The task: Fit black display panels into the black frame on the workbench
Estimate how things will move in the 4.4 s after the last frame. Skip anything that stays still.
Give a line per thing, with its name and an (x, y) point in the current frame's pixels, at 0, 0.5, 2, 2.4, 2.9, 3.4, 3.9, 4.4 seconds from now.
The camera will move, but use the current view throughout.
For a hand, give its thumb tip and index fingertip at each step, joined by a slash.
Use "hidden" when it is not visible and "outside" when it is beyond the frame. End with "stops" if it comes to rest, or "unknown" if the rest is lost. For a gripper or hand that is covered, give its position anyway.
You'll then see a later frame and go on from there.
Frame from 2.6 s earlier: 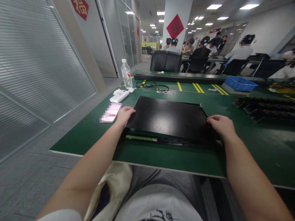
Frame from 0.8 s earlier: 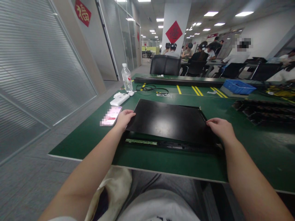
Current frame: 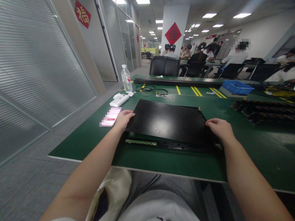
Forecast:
left hand: (135, 115)/(133, 113) (136, 115)/(133, 113) (135, 120)/(134, 120) (135, 121)/(134, 122) stops

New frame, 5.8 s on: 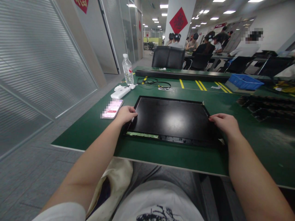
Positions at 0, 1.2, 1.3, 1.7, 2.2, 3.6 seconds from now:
left hand: (138, 115)/(136, 114) (144, 132)/(148, 121) (144, 133)/(149, 121) (144, 133)/(149, 120) (144, 132)/(150, 121) (131, 115)/(137, 112)

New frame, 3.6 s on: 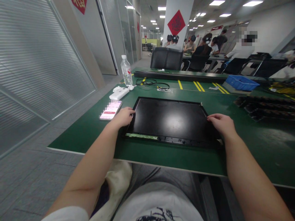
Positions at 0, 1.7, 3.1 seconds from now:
left hand: (130, 116)/(136, 113) (133, 113)/(136, 112) (138, 112)/(138, 105)

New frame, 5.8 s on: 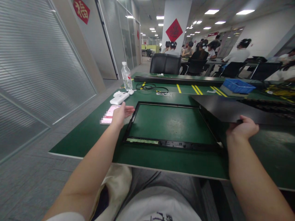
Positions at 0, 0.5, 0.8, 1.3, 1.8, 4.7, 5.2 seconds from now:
black display panel: (212, 109) (233, 112) (230, 111) (227, 112) stops
left hand: (129, 101)/(132, 109) (133, 119)/(136, 112) (133, 120)/(138, 114) (132, 121)/(138, 115) (134, 120)/(139, 117) (137, 121)/(140, 118) (138, 121)/(139, 116)

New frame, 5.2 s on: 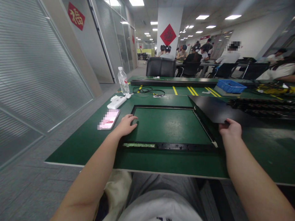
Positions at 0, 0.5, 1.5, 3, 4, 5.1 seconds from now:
black display panel: (220, 110) (208, 102) (163, 115) (163, 118) stops
left hand: (136, 124)/(137, 119) (135, 117)/(135, 115) (124, 111)/(126, 108) (131, 114)/(132, 110) (132, 115)/(133, 110) (133, 116)/(134, 112)
right hand: (224, 120)/(231, 117) (230, 114)/(234, 111) (201, 121)/(196, 120) unknown

